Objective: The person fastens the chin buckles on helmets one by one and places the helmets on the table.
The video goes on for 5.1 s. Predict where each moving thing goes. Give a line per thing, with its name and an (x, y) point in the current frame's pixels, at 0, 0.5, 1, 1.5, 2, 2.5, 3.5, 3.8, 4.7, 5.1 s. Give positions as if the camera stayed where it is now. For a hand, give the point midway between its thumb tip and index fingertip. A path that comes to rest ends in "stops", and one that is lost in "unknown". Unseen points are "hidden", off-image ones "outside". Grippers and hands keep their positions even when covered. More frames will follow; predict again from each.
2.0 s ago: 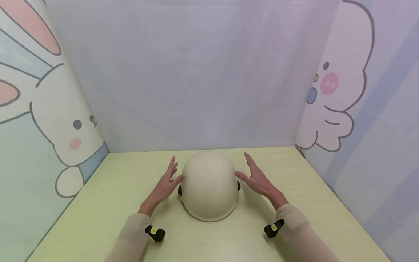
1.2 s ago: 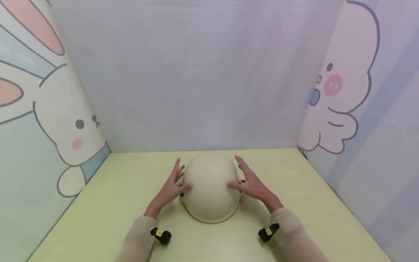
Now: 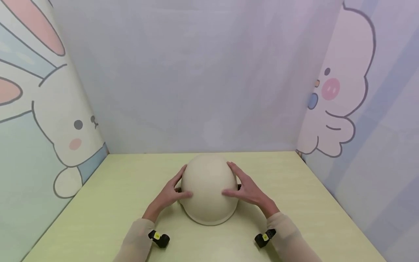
cream helmet with chin strap: (209, 189) (209, 189) (210, 188) (211, 187) (211, 185) (212, 184) (215, 177) (215, 177) stops
left hand: (188, 180) (189, 179) (190, 179) (190, 177) (190, 178) (190, 178) (194, 174) stops
right hand: (226, 178) (226, 178) (228, 178) (227, 177) (229, 175) (227, 176) (234, 171) (234, 170) (235, 168) (236, 167)

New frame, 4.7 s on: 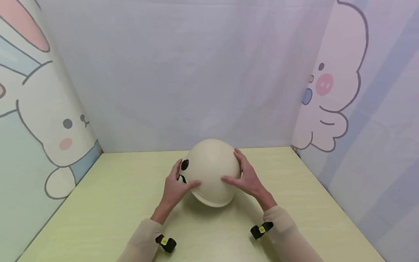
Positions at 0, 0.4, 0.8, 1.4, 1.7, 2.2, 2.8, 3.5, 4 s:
cream helmet with chin strap: (211, 172) (211, 172) (211, 172) (211, 170) (212, 169) (211, 167) (212, 166) stops
left hand: (190, 171) (190, 170) (190, 170) (191, 168) (191, 166) (188, 168) (191, 170) (203, 174) (201, 172)
right hand: (229, 165) (231, 164) (229, 164) (226, 160) (223, 161) (225, 158) (227, 157) (231, 156) unknown

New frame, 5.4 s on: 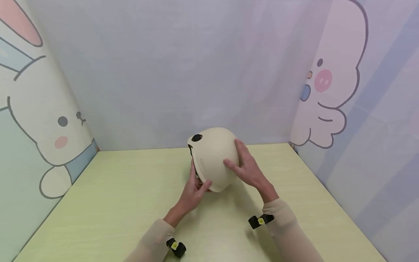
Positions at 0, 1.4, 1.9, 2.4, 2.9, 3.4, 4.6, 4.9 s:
left hand: (202, 170) (204, 170) (205, 170) (204, 169) (206, 170) (205, 169) (213, 178) (208, 174)
right hand: (231, 151) (228, 151) (228, 153) (227, 154) (229, 152) (229, 150) (236, 145) (239, 146)

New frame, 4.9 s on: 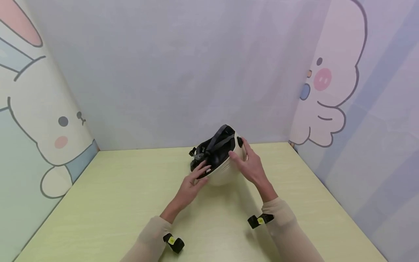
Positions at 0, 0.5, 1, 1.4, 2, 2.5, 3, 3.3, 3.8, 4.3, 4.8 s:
cream helmet with chin strap: (219, 156) (218, 155) (213, 158) (213, 159) (212, 160) (212, 160) (212, 161) (213, 161) (214, 163) (213, 164) (212, 165)
left hand: (207, 173) (194, 170) (191, 170) (192, 170) (195, 172) (195, 170) (195, 173) (194, 174) (196, 172) (194, 170) (194, 169)
right hand: (238, 145) (241, 145) (240, 145) (240, 146) (239, 150) (239, 152) (240, 152) (239, 154) (244, 148) (235, 156) (228, 164)

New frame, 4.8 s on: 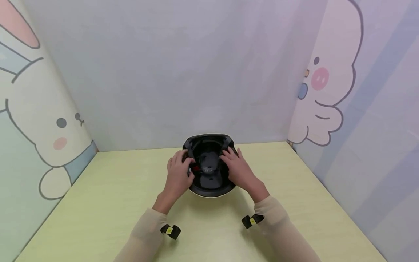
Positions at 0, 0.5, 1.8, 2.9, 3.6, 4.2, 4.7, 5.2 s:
left hand: (192, 169) (197, 170) (195, 169) (198, 164) (200, 165) stops
right hand: (226, 164) (214, 173) (213, 185) (210, 167) (209, 161) (206, 163) stops

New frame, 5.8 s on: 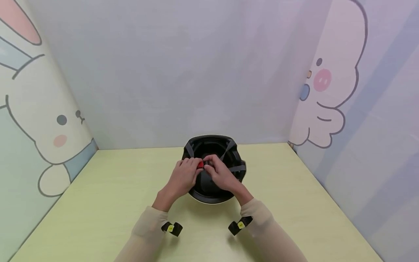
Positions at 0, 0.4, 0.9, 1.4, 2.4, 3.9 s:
cream helmet with chin strap: (213, 170) (213, 170) (212, 168) (210, 166) (210, 165) (204, 163)
left hand: (201, 168) (201, 168) (201, 168) (201, 168) (194, 161) (180, 152)
right hand: (203, 165) (203, 165) (204, 164) (220, 153) (231, 156) (226, 160)

